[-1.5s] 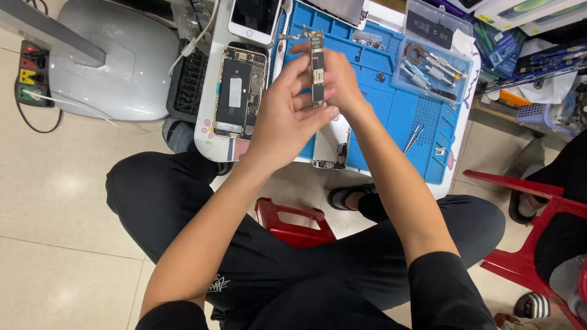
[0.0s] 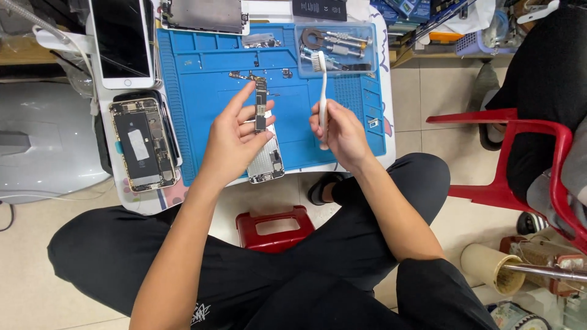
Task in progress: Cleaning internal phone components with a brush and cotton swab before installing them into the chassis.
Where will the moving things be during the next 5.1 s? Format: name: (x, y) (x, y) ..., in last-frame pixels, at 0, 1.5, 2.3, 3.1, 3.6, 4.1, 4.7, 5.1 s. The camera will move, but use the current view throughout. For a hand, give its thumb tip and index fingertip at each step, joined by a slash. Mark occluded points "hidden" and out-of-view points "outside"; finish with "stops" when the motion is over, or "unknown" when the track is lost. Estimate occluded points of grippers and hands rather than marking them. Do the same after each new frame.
phone logic board: (260, 104) (309, 140) (272, 119) (267, 120) (278, 121) (250, 111) (288, 134) (287, 133)
white toothbrush: (323, 99) (331, 107) (314, 150) (313, 155) (314, 153) (314, 143) (319, 122) (318, 122)
left hand: (269, 138)/(253, 83) (327, 182)/(315, 107) (289, 161)/(257, 77) (284, 165)/(247, 79) (294, 169)/(265, 86) (261, 159)/(223, 66) (302, 176)/(277, 91) (298, 174)/(264, 82)
right hand: (330, 105)/(310, 109) (311, 117)/(313, 127) (315, 146)/(301, 160) (308, 149)/(301, 167) (309, 148)/(301, 165) (309, 139)/(306, 152) (319, 116)/(310, 134) (319, 117)/(310, 135)

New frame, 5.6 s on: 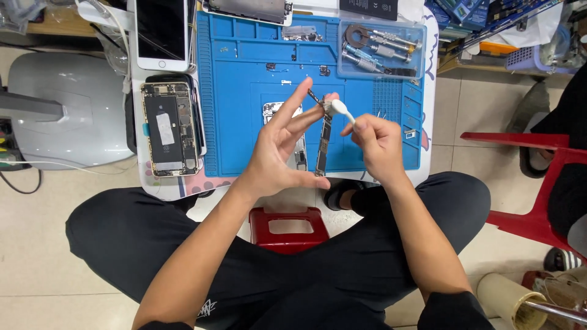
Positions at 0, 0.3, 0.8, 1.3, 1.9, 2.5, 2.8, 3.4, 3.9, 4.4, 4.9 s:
phone logic board: (324, 140) (328, 138) (326, 132) (335, 151) (314, 159) (320, 174) (315, 172) (312, 166) (309, 164) (306, 160) (301, 165)
white toothbrush: (356, 126) (349, 127) (353, 119) (370, 120) (368, 137) (368, 136) (365, 132) (369, 137) (369, 135) stops
left hand: (328, 188)/(307, 80) (336, 179)/(318, 89) (334, 177)/(317, 85) (330, 194)/(338, 114) (278, 179)/(338, 111) (280, 212)/(344, 108) (274, 206)/(341, 111) (275, 194)/(341, 106) (272, 193)/(340, 105) (265, 174)/(339, 109) (256, 180)/(342, 117)
right hand: (359, 120)/(343, 137) (352, 122)/(338, 137) (354, 114)/(344, 130) (373, 111)/(359, 132) (363, 126)/(361, 151) (362, 124)/(354, 147) (361, 121)/(353, 143) (363, 126)/(356, 149) (364, 123)/(357, 145) (368, 115)/(361, 137) (364, 121)/(359, 140)

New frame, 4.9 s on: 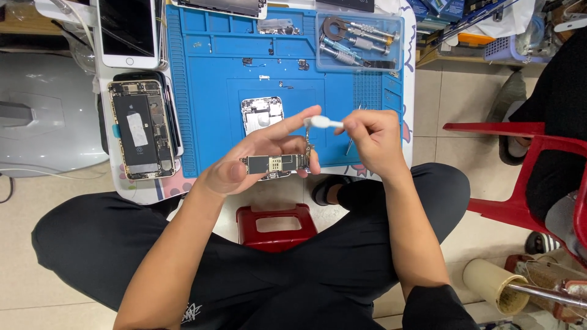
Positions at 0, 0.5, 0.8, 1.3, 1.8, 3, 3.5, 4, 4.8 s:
phone logic board: (277, 163) (281, 150) (299, 136) (304, 136) (293, 119) (302, 130) (308, 149) (322, 157) (306, 157)
white toothbrush: (349, 126) (355, 136) (345, 122) (339, 120) (326, 138) (346, 117) (354, 117) (362, 116) (342, 123)
left hand: (228, 181)/(319, 112) (242, 173)/(311, 95) (308, 172)/(277, 72) (316, 174)/(276, 71) (315, 161)/(282, 74) (315, 170)/(290, 82) (302, 176)/(324, 122) (334, 216)/(319, 99) (328, 221)/(333, 119)
right hand: (343, 116)/(339, 136) (349, 124)/(345, 144) (347, 115)/(336, 135) (342, 114)/(330, 133) (333, 129)/(311, 142) (342, 113)/(335, 122) (330, 116)/(331, 123) (338, 116)/(335, 135) (328, 122)/(317, 141)

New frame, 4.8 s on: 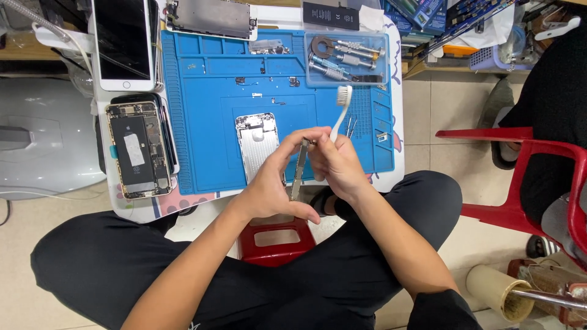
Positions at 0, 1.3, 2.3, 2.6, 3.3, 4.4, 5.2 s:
phone logic board: (300, 169) (284, 165) (273, 148) (268, 144) (288, 146) (299, 136) (306, 145)
white toothbrush: (334, 134) (334, 140) (321, 131) (316, 131) (301, 131) (361, 109) (360, 111)
left hand: (323, 230)/(324, 131) (311, 227)/(306, 120) (308, 207)/(287, 103) (303, 199)/(281, 100) (281, 119)/(262, 97) (298, 141)/(290, 137) (306, 147)/(297, 144)
right hand: (320, 133)/(311, 152) (320, 138)/(318, 142) (317, 129)/(310, 140) (312, 130)/(307, 140) (293, 135)/(297, 143) (346, 107)/(338, 112) (344, 110)/(337, 113)

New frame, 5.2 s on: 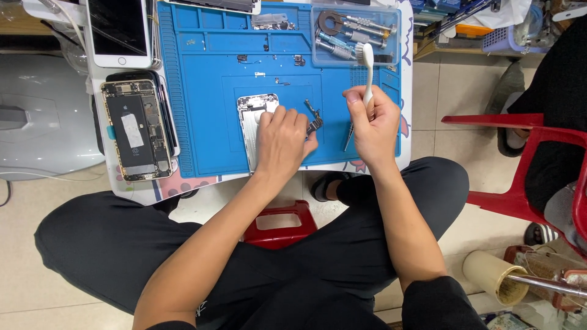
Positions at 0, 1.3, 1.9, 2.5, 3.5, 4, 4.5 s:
phone logic board: (311, 129) (290, 105) (285, 109) (296, 108) (292, 114) stops
white toothbrush: (369, 93) (311, 112) (344, 78) (350, 96) (339, 112) (351, 99) (352, 103)
left hand: (311, 131)/(302, 129) (294, 108)/(276, 76) (293, 110)/(285, 85) (296, 108)/(302, 99) (293, 110)/(299, 105) stops
right hand: (352, 93)/(344, 95) (315, 111)/(304, 117) (351, 81)/(341, 85) (355, 95)/(347, 113) (342, 109)/(335, 122) (357, 97)/(350, 112) (359, 101)/(352, 119)

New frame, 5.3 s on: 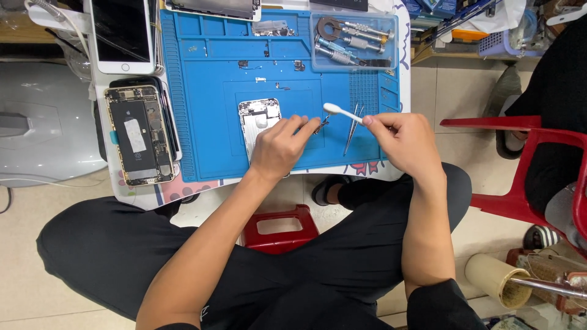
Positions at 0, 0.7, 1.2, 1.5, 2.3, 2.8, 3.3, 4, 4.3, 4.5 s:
phone logic board: (316, 129) (309, 122) (295, 124) (292, 125) (294, 126) (315, 117) (305, 126) (290, 135) (288, 128) (297, 141)
white toothbrush: (365, 122) (378, 100) (333, 113) (337, 104) (347, 108) (331, 129) (322, 136) (319, 144) (323, 160) (331, 128)
left hand: (308, 122)/(314, 125) (301, 121)/(309, 118) (301, 122)/(289, 92) (301, 124)/(288, 94) (301, 124)/(290, 95) (327, 145)/(317, 94) (329, 166)/(311, 83) (306, 197)/(302, 86) (306, 190)/(300, 82) (313, 203)/(313, 95)
right hand: (370, 117)/(365, 134) (381, 95)/(378, 126) (336, 112)/(326, 105) (341, 104)/(331, 102) (347, 107)/(330, 111) (308, 138)/(313, 144) (316, 142)/(311, 152) (313, 142)/(306, 158) (311, 159)/(315, 176) (325, 126)/(321, 145)

